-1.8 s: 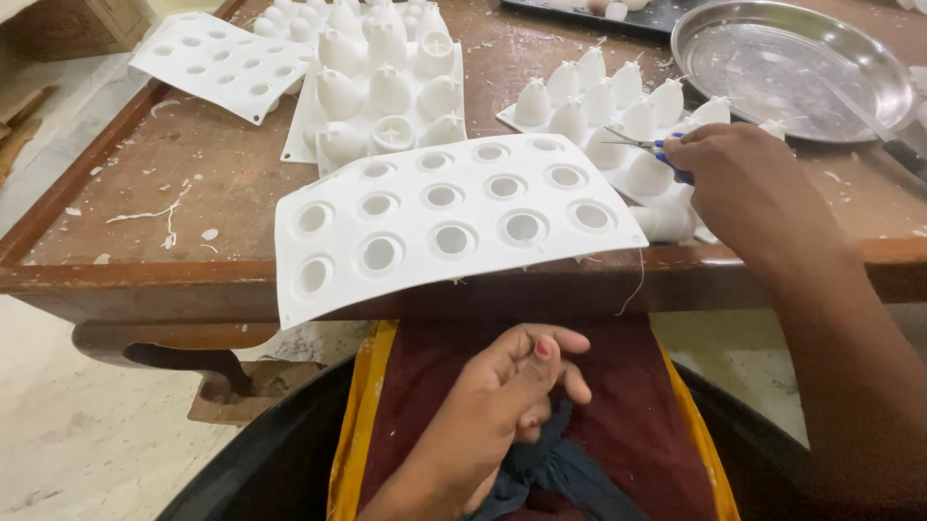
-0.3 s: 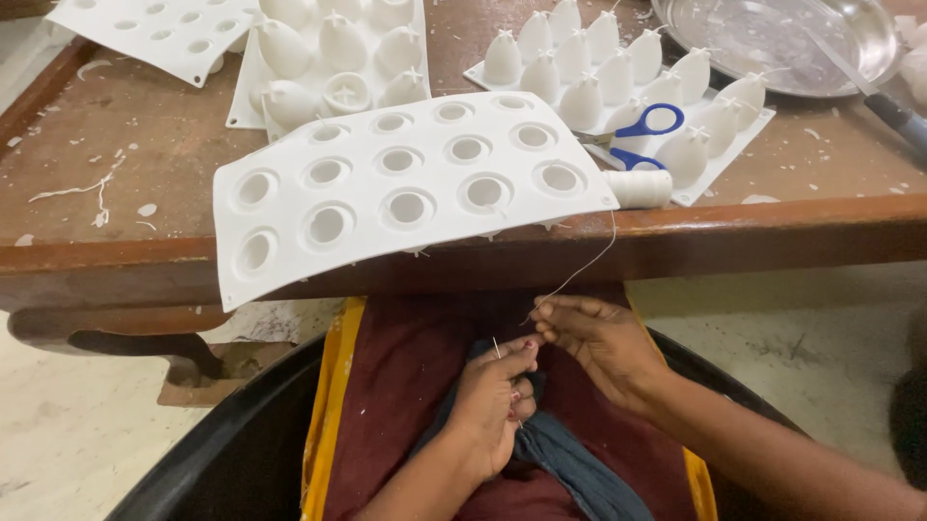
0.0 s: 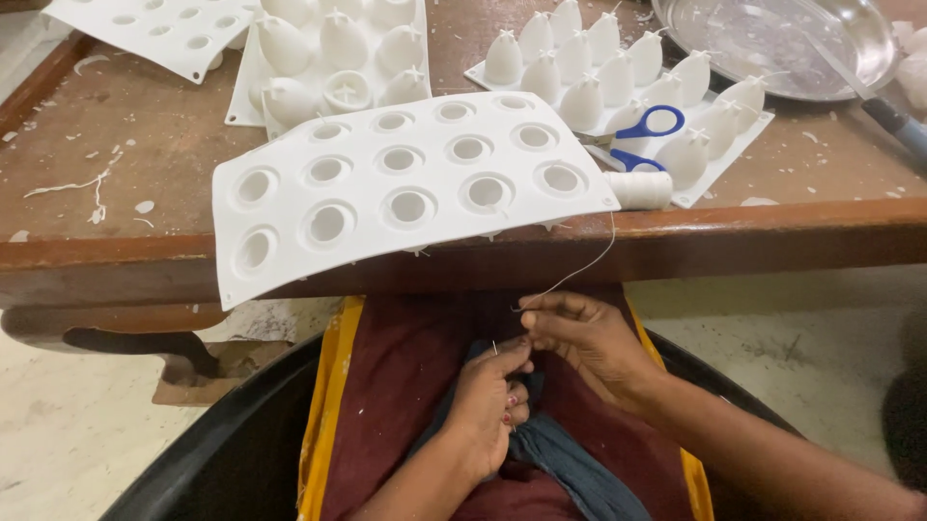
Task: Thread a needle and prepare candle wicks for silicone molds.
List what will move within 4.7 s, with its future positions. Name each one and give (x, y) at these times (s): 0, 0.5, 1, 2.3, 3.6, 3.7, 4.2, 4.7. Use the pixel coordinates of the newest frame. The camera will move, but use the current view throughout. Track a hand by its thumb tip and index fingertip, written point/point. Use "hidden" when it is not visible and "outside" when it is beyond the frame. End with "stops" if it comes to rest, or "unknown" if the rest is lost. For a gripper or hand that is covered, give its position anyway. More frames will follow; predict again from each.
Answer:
long metal needle: (495, 349) (457, 339) hidden hidden (459, 336) (477, 337) (511, 348) (527, 340)
left hand: (524, 348)/(536, 348) (504, 322)/(512, 323) (486, 314)/(491, 315) (487, 321)/(490, 314) (411, 328)/(405, 303) (421, 339)/(403, 319) (512, 360)/(511, 344) (518, 360)/(527, 344)
right hand: (537, 320)/(526, 305) (536, 331)/(523, 334) (547, 338)/(536, 340) (513, 324)/(497, 306) (519, 354)/(509, 344) (525, 355)/(517, 345) (531, 359)/(527, 346) (553, 352)/(558, 345)

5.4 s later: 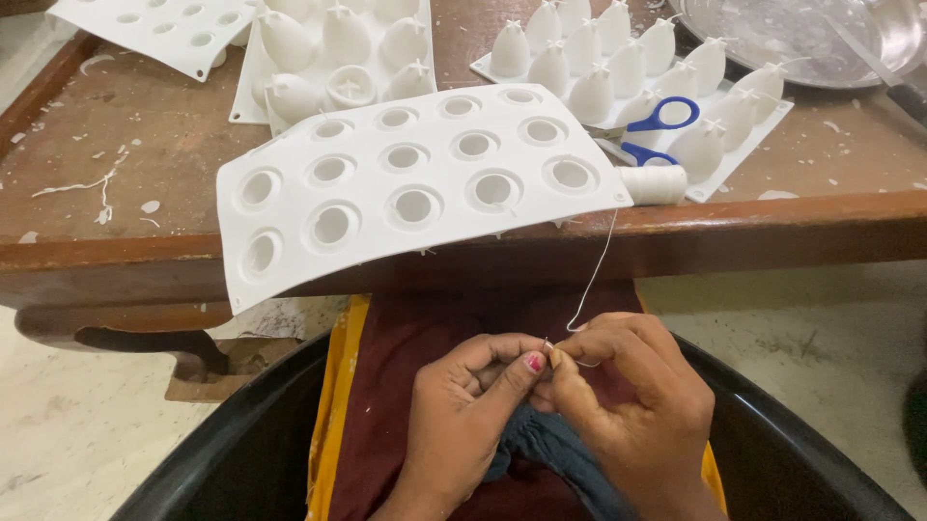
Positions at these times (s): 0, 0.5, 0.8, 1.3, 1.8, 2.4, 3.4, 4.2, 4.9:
long metal needle: (546, 344) (547, 345) (546, 345) (549, 347) (548, 346) (548, 346) (543, 344) (530, 342) (519, 355)
left hand: (534, 361)/(550, 349) (535, 361)/(548, 349) (535, 361)/(547, 349) (537, 361)/(550, 352) (537, 361)/(547, 351) (536, 360)/(547, 350) (533, 357)/(540, 343) (514, 345)/(525, 338) (514, 346)/(523, 351)
right hand: (557, 357)/(564, 349) (555, 355)/(565, 352) (551, 354)/(561, 352) (555, 354)/(566, 348) (556, 355)/(564, 349) (555, 354)/(562, 349) (555, 358)/(556, 335) (549, 356)/(547, 338) (532, 371)/(519, 350)

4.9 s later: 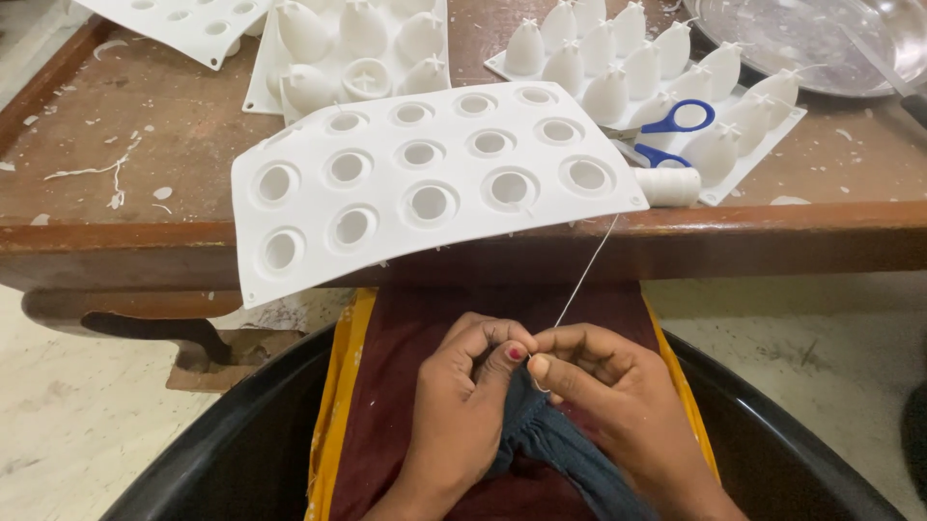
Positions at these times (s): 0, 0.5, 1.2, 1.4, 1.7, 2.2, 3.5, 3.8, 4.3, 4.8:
long metal needle: (527, 353) (535, 349) (546, 344) (545, 342) (547, 342) (549, 346) hidden hidden hidden (549, 349)
white wick thread: (582, 281) (600, 279) (597, 282) (596, 283) (594, 282) (594, 281) (602, 270) (600, 272) (604, 276) (605, 264)
left hand: (522, 344)/(531, 349) (513, 340)/(530, 310) (537, 355)/(540, 348) (537, 354)/(540, 346) (538, 357)/(542, 346) (540, 358)/(546, 350) (534, 353)/(540, 350) (532, 351)/(540, 355) (526, 349)/(546, 346) (545, 352)/(556, 334)
right hand: (540, 370)/(526, 348) (552, 358)/(555, 356) (556, 359)/(558, 350) (559, 353)/(566, 346) (555, 353)/(565, 348) (552, 356)/(563, 351) (549, 369)/(560, 353) (547, 370)/(547, 350) (560, 361)/(550, 355) (561, 361)/(567, 351)

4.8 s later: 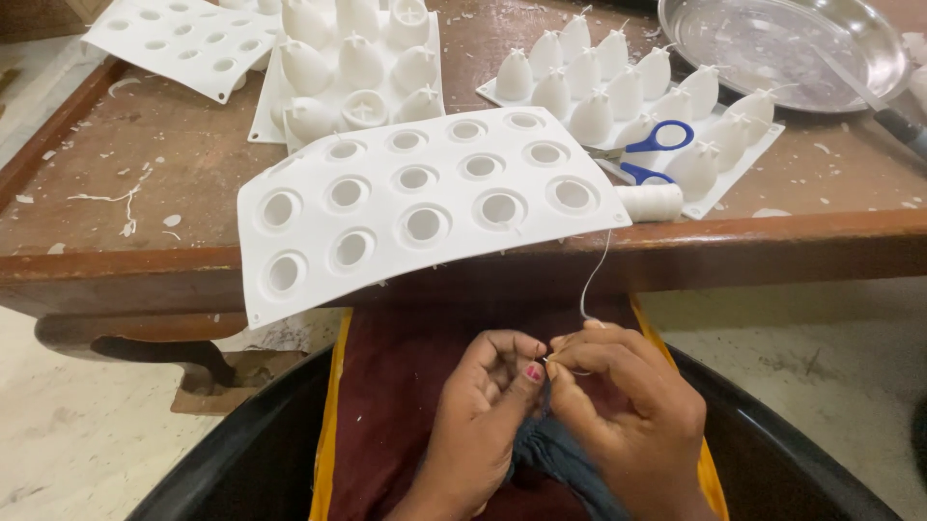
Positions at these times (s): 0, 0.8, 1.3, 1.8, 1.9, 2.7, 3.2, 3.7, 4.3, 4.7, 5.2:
long metal needle: (542, 360) (547, 362) (547, 361) (550, 362) (549, 363) (551, 362) (549, 358) (551, 365) (547, 365) (470, 347) (485, 354)
white wick thread: (591, 278) (592, 291) (587, 290) (587, 291) (586, 291) (585, 291) (585, 290) (576, 300) (610, 297) (586, 307) (587, 301)
left hand: (538, 364)/(549, 346) (545, 375)/(550, 372) (544, 376)/(552, 370) (544, 378)/(547, 370) (544, 379)/(548, 373) (548, 377)/(551, 369) (545, 372)/(546, 369) (537, 374)/(540, 362) (527, 377)/(532, 358) (498, 356)/(523, 374) (526, 379)/(545, 408)
right hand: (552, 372)/(558, 362) (557, 369)/(559, 368) (553, 370)/(558, 367) (556, 370)/(558, 368) (557, 371)/(559, 369) (564, 366)/(564, 363) (562, 366)/(562, 361) (580, 363)/(563, 366) (615, 341)/(605, 338) (631, 358)/(643, 358) (567, 402)/(555, 385)

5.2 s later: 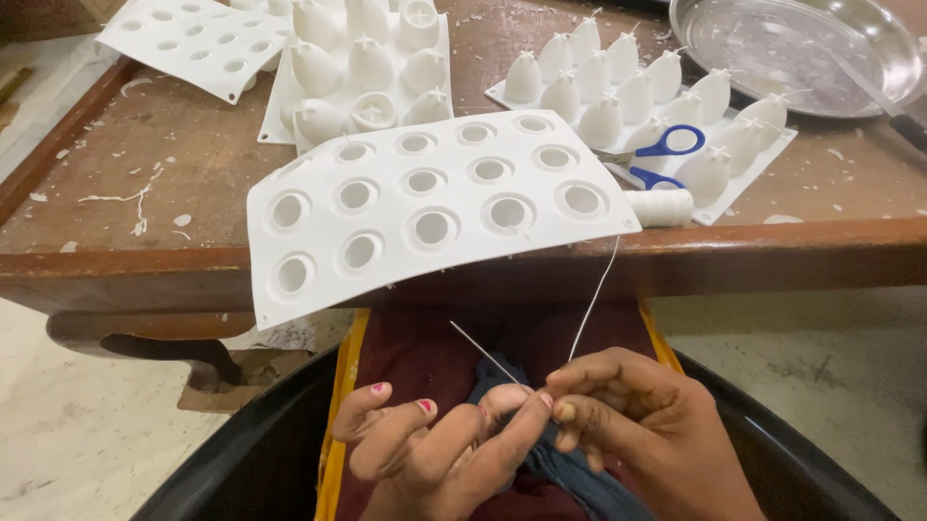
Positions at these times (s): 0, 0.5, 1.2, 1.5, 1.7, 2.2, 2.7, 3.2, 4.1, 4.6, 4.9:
white silicone candle mold: (429, 204) (429, 204) (429, 204) (433, 203) (431, 202) (418, 201) (400, 207) (406, 209) (397, 209) (393, 204) (391, 204)
long metal needle: (488, 355) (497, 348) (629, 301) (646, 281) (680, 240) (579, 269) (533, 275) (540, 276) (576, 281) (545, 264) (539, 250)
white wick thread: (591, 304) (600, 299) (610, 296) (609, 321) (631, 329) (589, 333) (604, 269) (612, 274) (624, 269) (629, 246) (627, 232)
left hand: (529, 380)/(547, 410) (514, 361)/(513, 350) (614, 279)/(575, 168) (663, 249)/(578, 159) (635, 255)/(582, 178) (445, 162)/(467, 147) (447, 143)/(463, 152) (448, 143)/(464, 161) (512, 192)/(525, 157) (503, 186)/(517, 158) (483, 218)/(522, 163)
right hand: (570, 404)/(557, 387) (554, 397)/(546, 351) (612, 353)/(612, 327) (629, 328)/(637, 311) (663, 296)/(666, 271) (599, 290)/(587, 267) (563, 337)/(548, 310) (569, 344)/(559, 320) (615, 332)/(592, 319) (561, 295)/(543, 280) (554, 267)/(542, 247)

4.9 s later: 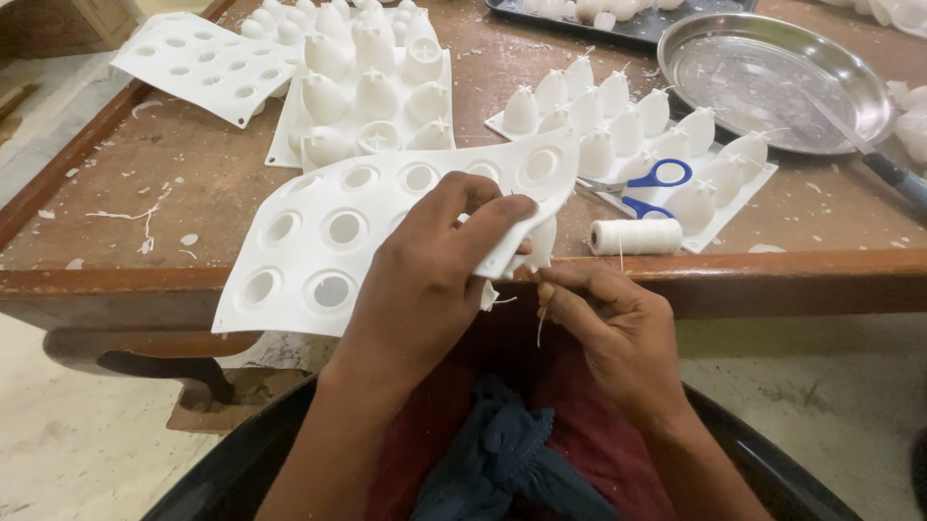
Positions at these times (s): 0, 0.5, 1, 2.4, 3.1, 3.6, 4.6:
white silicone candle mold: (401, 232) (408, 238) (410, 235) (402, 242) (411, 250) (413, 260) (410, 261)
long metal needle: (539, 276) (534, 176) (532, 195) (631, 231) hidden hidden (577, 292)
white wick thread: (621, 262) (584, 329) (606, 317) (587, 293) (610, 259) (594, 266) (622, 269)
left hand: (487, 247)/(526, 198) (569, 314)/(535, 185) (491, 283)/(548, 218) (533, 270)/(517, 198) (498, 320)/(546, 244) (512, 312)/(550, 242) (493, 296)/(537, 252)
right hand: (553, 293)/(541, 274) (578, 271)/(579, 251) (629, 202)/(638, 178) (618, 237)/(613, 235) (579, 302)/(577, 286) (564, 311)/(554, 308) (597, 303)/(609, 307)

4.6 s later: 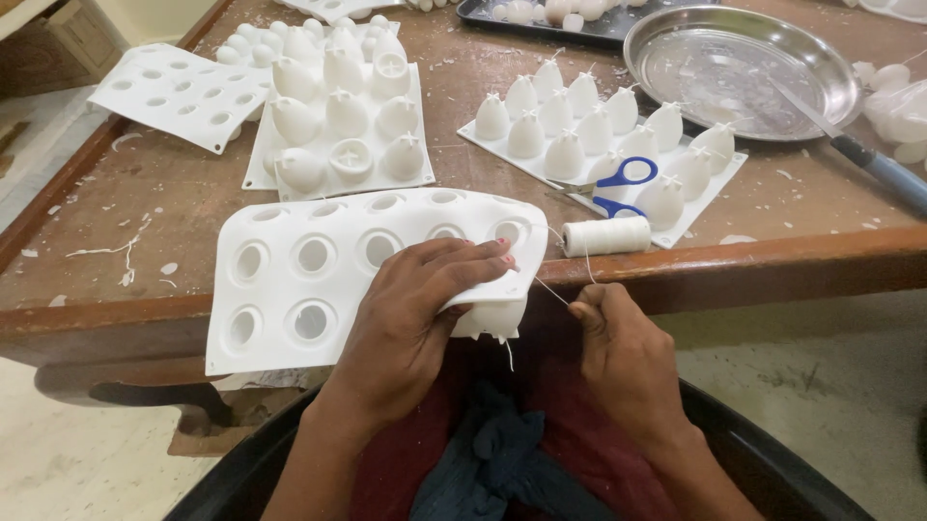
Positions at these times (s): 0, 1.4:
white wick thread: (589, 269) (594, 294)
left hand: (462, 304)/(500, 258) (519, 298)/(521, 216)
right hand: (572, 304)/(586, 307) (677, 164)/(678, 149)

